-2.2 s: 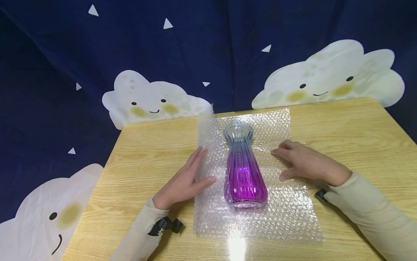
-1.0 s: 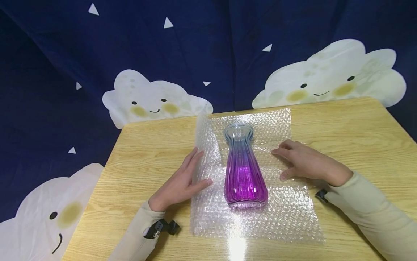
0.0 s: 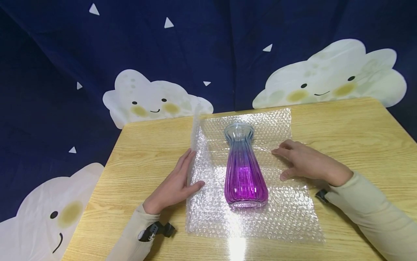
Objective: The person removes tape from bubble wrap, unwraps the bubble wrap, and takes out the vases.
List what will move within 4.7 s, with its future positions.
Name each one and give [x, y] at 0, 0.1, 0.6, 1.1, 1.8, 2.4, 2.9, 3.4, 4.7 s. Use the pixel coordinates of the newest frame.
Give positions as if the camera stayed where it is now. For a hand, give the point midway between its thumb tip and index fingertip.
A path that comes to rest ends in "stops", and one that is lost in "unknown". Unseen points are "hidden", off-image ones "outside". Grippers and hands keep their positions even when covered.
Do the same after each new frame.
left hand: [202, 166] [201, 166] [197, 167] [192, 167] [190, 168] [188, 169] [189, 169] [190, 168] [188, 163]

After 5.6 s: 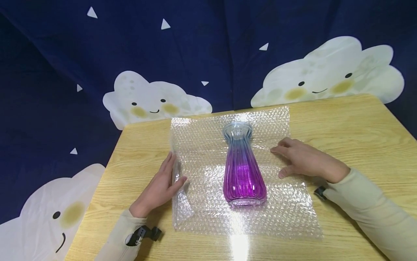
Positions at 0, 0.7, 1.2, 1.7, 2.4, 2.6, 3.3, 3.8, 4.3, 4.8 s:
left hand: [182, 165] [180, 168] [178, 170] [176, 172] unknown

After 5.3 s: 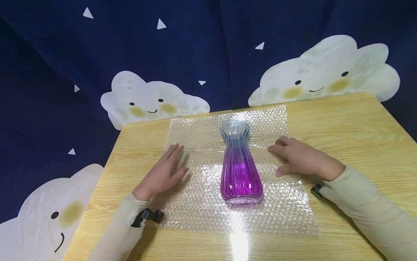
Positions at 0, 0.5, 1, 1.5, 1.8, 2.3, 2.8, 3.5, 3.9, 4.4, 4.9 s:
left hand: [187, 157] [195, 151] [203, 151] [206, 152] [207, 156] unknown

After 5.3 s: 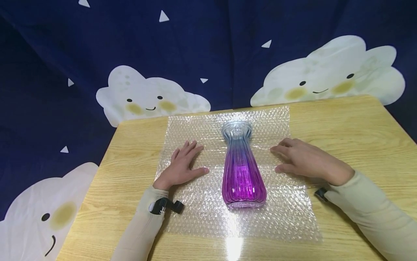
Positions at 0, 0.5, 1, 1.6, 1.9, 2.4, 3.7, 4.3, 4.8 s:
right hand: [275, 160] [273, 159] [268, 157] [262, 158] [261, 157] [259, 152] [257, 139] [251, 141] [249, 141]

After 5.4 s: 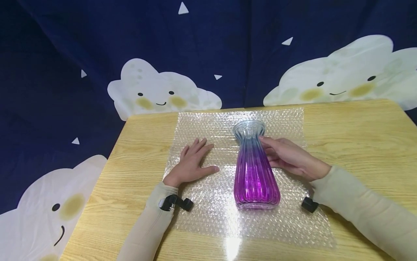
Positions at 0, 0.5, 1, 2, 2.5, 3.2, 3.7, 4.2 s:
right hand: [259, 142] [257, 143] [255, 144] [250, 142] [249, 140] stops

